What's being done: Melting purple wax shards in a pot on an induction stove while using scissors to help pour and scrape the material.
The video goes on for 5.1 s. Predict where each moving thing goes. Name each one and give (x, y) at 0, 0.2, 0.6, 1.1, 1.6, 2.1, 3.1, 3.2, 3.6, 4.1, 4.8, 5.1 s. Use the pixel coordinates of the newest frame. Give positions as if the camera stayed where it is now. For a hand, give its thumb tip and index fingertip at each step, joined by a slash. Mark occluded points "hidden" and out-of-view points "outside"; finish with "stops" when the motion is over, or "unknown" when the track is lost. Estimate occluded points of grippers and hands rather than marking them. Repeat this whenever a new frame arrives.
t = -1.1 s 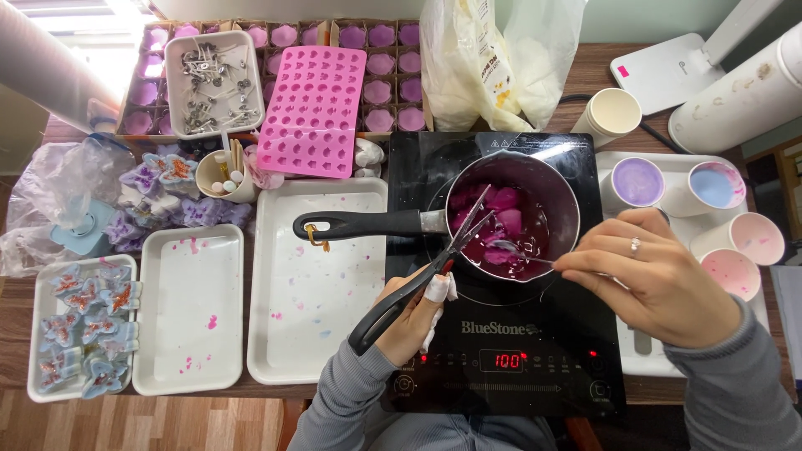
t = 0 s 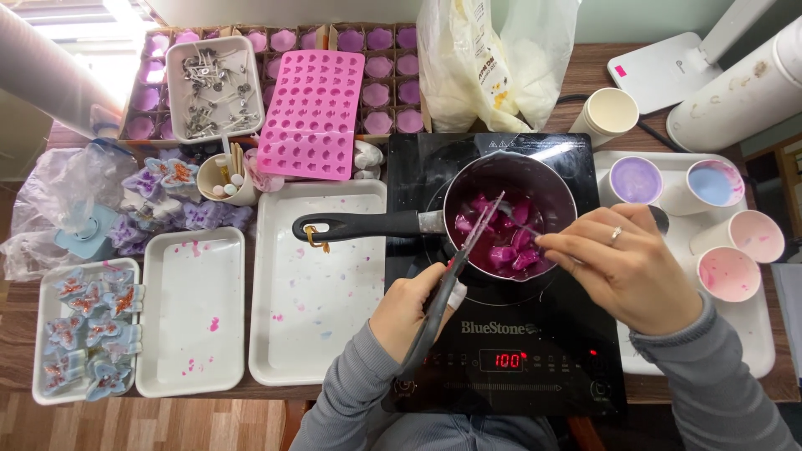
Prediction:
black-handled kitchen scissors: (455, 267) (448, 263) (441, 246) (450, 247) (449, 247) (449, 252) (472, 256) (471, 257) (474, 253) (493, 232) stops
long metal stirring spoon: (541, 236) (545, 236) (588, 273) (577, 270) (570, 250) (526, 241) (524, 237) (524, 237) (520, 224) stops
left hand: (465, 289)/(457, 282) (456, 281)/(460, 301) (457, 263)/(463, 286) (469, 260)/(476, 252) (470, 260)/(475, 283) (468, 267)/(473, 288) (466, 282)/(461, 265) (465, 283)/(460, 268) (462, 273)/(464, 264) (478, 248)/(491, 250) (494, 251)/(494, 238) (501, 258)/(500, 244)
right hand: (552, 259)/(546, 241) (568, 256)/(564, 239) (638, 281)/(636, 274) (636, 271)/(625, 272) (617, 247)/(609, 248) (539, 258)/(537, 249) (540, 297)/(541, 279) (540, 299)/(543, 279) (562, 315)/(563, 285) (533, 271)/(527, 246) (524, 273)/(522, 247) (526, 277)/(529, 249)

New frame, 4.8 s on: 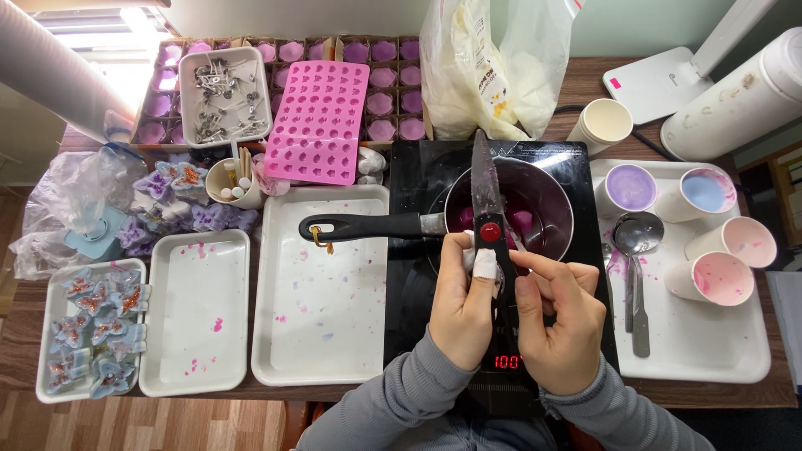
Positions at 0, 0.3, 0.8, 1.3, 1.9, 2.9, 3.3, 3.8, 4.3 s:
black-handled kitchen scissors: (490, 238) (494, 240) (575, 227) (681, 249) (674, 272) (624, 274) (630, 273) (647, 268) (634, 267)
left hand: (490, 257)/(490, 245) (497, 263)/(496, 251) (602, 330)/(560, 235) (715, 387)/(673, 261) (711, 374)/(657, 292) (690, 359)/(627, 297) (687, 342)/(635, 274) (682, 292)/(636, 234) (655, 239)/(609, 200)
right hand: (519, 278)/(517, 253) (521, 283)/(523, 255) (592, 282)/(609, 243) (683, 297)/(699, 266) (679, 304)/(693, 286) (621, 302)/(640, 282) (626, 303)/(645, 279) (649, 270)/(665, 248) (628, 214)/(666, 177)

